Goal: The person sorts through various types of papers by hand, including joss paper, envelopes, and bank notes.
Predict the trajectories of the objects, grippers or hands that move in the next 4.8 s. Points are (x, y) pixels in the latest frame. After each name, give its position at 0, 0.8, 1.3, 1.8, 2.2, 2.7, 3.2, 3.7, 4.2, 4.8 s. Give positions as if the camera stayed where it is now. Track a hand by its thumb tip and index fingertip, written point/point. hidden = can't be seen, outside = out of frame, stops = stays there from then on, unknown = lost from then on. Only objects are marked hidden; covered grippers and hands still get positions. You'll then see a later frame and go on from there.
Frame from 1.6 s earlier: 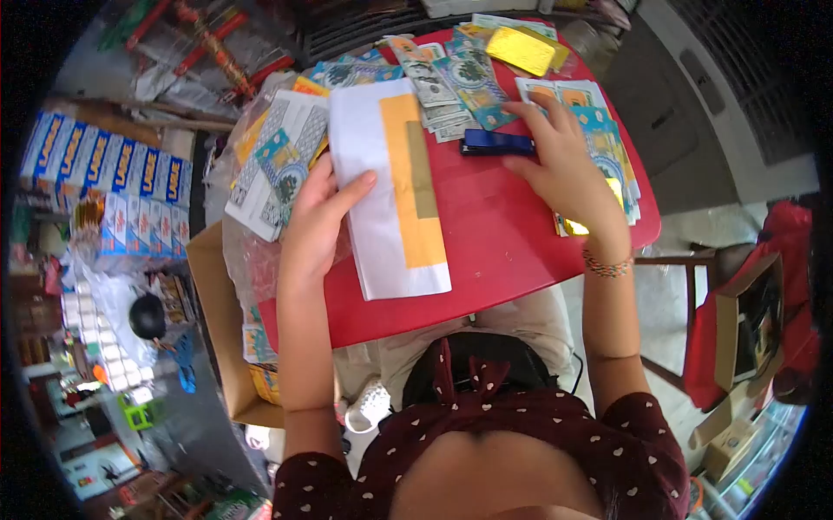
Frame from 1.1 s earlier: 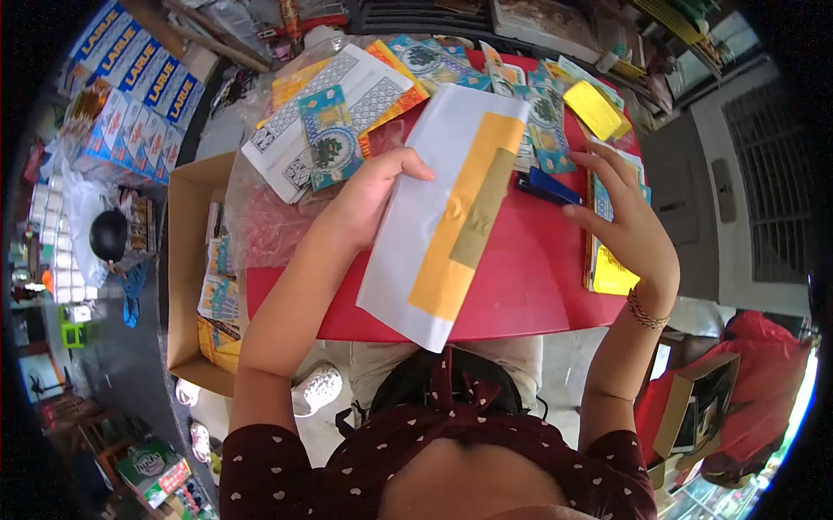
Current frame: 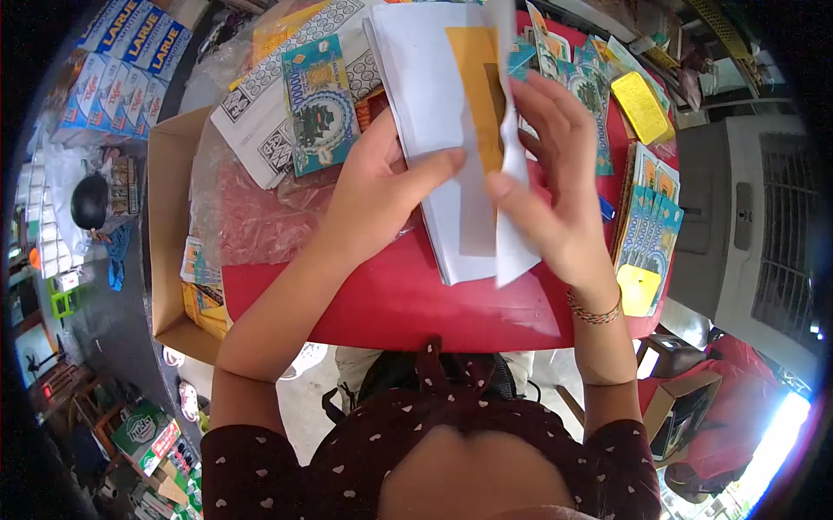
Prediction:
stack of white joss paper with foil patches: (456, 143) (461, 150) (449, 142) (478, 149) (446, 143) (469, 145) (462, 147) (469, 144) (438, 152) (483, 196)
white joss sheet with orange and gold square: hidden hidden hidden hidden hidden hidden hidden hidden (548, 139) (656, 214)
left hand: (463, 147)/(457, 106) (451, 162)/(450, 110) (471, 162)/(453, 103) (479, 171)/(460, 108) (470, 177)/(444, 104) (479, 177)/(460, 110) (470, 164)/(454, 110) (482, 173)/(461, 109) (440, 139)/(426, 95) (456, 148)/(479, 112)
right hand: (485, 184)/(538, 83) (475, 197)/(539, 79) (459, 202)/(509, 98) (513, 168)/(556, 74) (441, 230)/(509, 86) (482, 180)/(536, 76) (450, 221)/(526, 79) (477, 189)/(538, 76) (625, 105)/(570, 76) (685, 165)/(662, 113)

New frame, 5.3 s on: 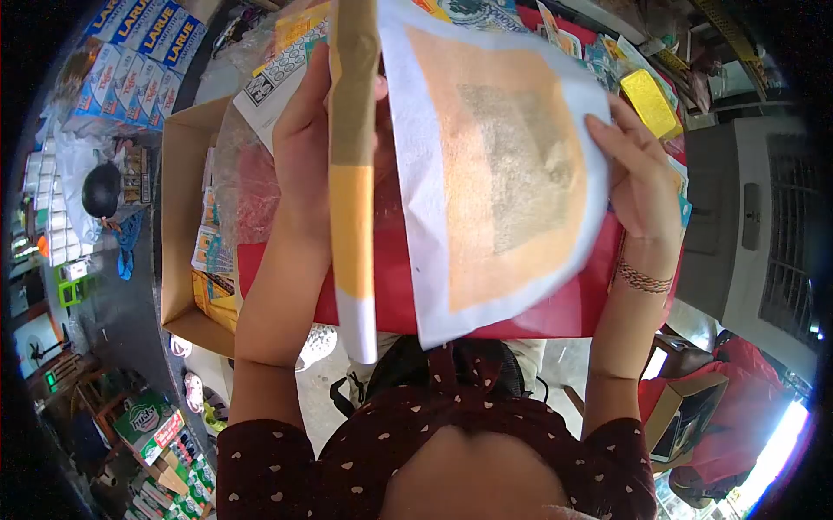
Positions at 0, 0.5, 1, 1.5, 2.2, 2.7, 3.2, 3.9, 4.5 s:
stack of white joss paper with foil patches: (354, 175) (434, 92) (466, 132) (483, 126) (501, 128) (476, 149) (475, 141) (492, 168) (477, 178)
white joss sheet with orange and gold square: (501, 172) (521, 274) stops
left hand: (317, 58)/(367, 33) (291, 46)/(358, 9) (397, 66)/(452, 63) (463, 95)/(478, 68) (364, 51)/(414, 40) (435, 114)/(440, 59) (444, 92)/(451, 84) (503, 153)/(482, 155) (443, 103)/(433, 92)
right hand: (597, 117)/(580, 89) (567, 126)/(589, 71) (504, 180)/(507, 96) (497, 202)/(514, 91) (621, 118)/(575, 99) (570, 124)/(549, 119) (544, 145)/(558, 110) (487, 186)/(548, 128) (491, 181)/(533, 121)

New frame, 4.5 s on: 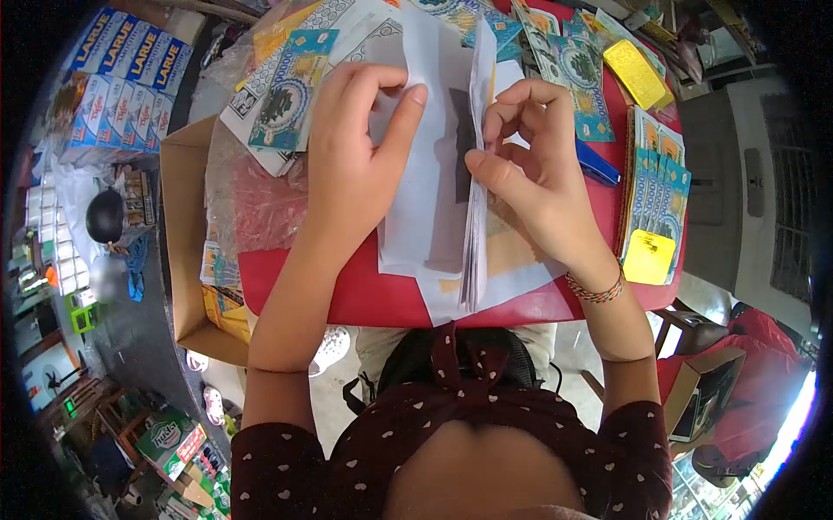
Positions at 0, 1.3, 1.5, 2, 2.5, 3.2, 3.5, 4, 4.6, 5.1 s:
stack of white joss paper with foil patches: (456, 162) (452, 167) (454, 167) (447, 163) (450, 165) (448, 163) (451, 164) (459, 160) (544, 152) (595, 73)
white joss sheet with silver square: hidden hidden hidden hidden hidden hidden hidden (433, 153) (460, 143) (443, 157)
left hand: (413, 93)/(401, 84) (445, 114)/(438, 118) (452, 132)/(454, 126) (462, 128)/(433, 146) (453, 128)/(452, 123) (451, 109)/(436, 97) (466, 132)/(453, 130) (454, 107)/(430, 92) (450, 107)/(420, 58) (384, 79)/(405, 51)
right hand: (470, 165)/(506, 99) (456, 165)/(494, 103) (456, 166)/(490, 105) (448, 176)/(487, 105) (451, 173)/(491, 102) (458, 168)/(494, 99) (449, 177)/(486, 106) (498, 126)/(534, 79) (551, 117)/(532, 101) (669, 90)/(674, 80)

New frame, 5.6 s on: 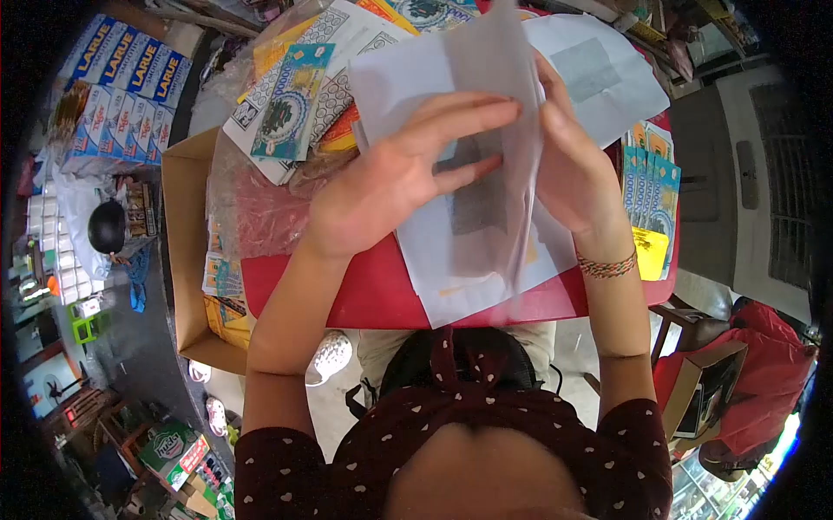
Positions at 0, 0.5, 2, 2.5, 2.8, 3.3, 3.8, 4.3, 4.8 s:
white joss sheet with silver square: (479, 156) (490, 156) (463, 144) (467, 143) (466, 144) (466, 150) (476, 182) (479, 171) (467, 174)
left hand: (344, 129)/(481, 92) (402, 86)/(361, 48) (396, 99)/(396, 86) (389, 89)/(396, 79) (394, 94)/(400, 78) (392, 96)/(397, 86) (362, 103)/(378, 85) (393, 101)/(392, 90) (394, 113)/(383, 76)
right hand: (566, 98)/(522, 48) (577, 110)/(565, 106) (536, 108)/(526, 103) (555, 104)/(539, 93) (547, 105)/(533, 92) (554, 103)/(536, 93) (585, 98)/(563, 91) (596, 116)/(565, 116) (555, 118)/(541, 97)

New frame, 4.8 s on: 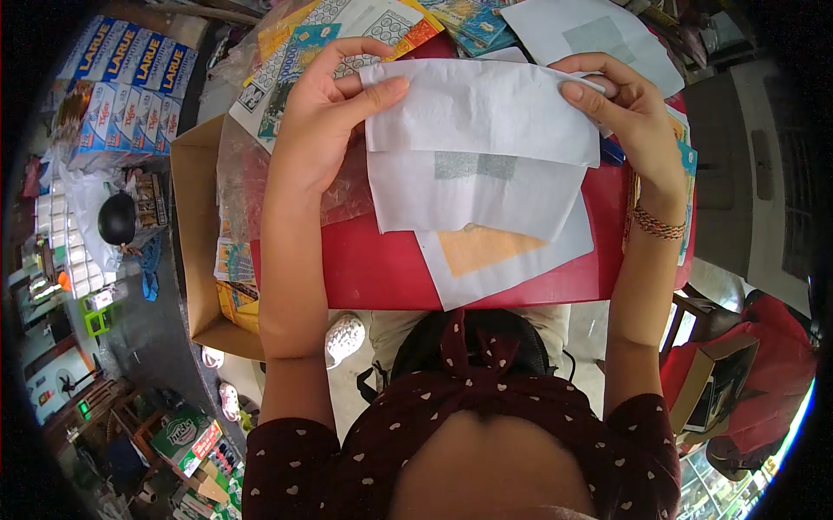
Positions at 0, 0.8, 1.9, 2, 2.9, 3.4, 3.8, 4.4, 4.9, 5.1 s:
white joss sheet with silver square: (479, 148) (647, 323) (484, 189) (484, 190) (492, 201) (475, 186) (484, 175) (480, 188) (492, 106) (488, 149)
left hand: (401, 88)/(389, 51) (237, 50)/(314, 18) (441, 131)/(445, 97) (444, 141)/(447, 107) (462, 137)/(464, 122) (431, 111)/(437, 97) (418, 100)/(435, 93) (446, 141)/(444, 123) (408, 92)/(425, 70) (402, 104)/(422, 75)
right hand: (569, 92)/(554, 70) (655, 128)/(643, 100) (541, 132)/(521, 104) (540, 124)/(521, 90) (504, 126)/(508, 118) (530, 117)/(534, 107) (576, 93)/(570, 89) (572, 94)/(551, 83) (603, 37)/(549, 39) (654, 33)/(557, 12)

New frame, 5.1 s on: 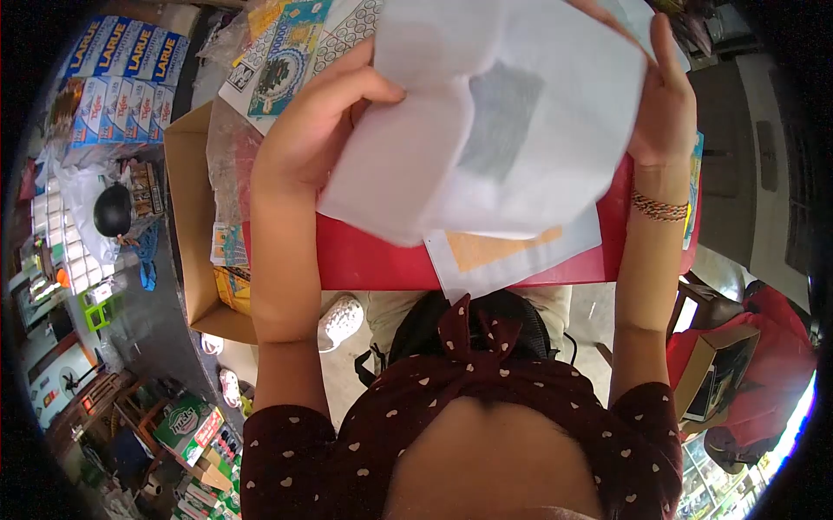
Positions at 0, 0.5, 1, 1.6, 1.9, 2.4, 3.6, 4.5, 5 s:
white joss sheet with silver square: (488, 120) (455, 132) (448, 185) (447, 186) (450, 199) (455, 222) (458, 188) stops
left hand: (395, 73)/(417, 44) (423, 67)/(404, 6) (403, 118)/(428, 82) (377, 244)/(407, 223) (372, 248)/(398, 223) (373, 254)/(385, 233) (391, 236)/(366, 235) (417, 269)/(429, 237) (377, 273)/(409, 248)
right hand: (663, 7)/outside (562, 91)/(541, 86) (611, 166)/(579, 150) (564, 190)/(542, 169) (589, 203)/(551, 174) (569, 237)/(533, 225) (546, 220)/(561, 203) (514, 246)/(467, 234) (581, 237)/(534, 215)

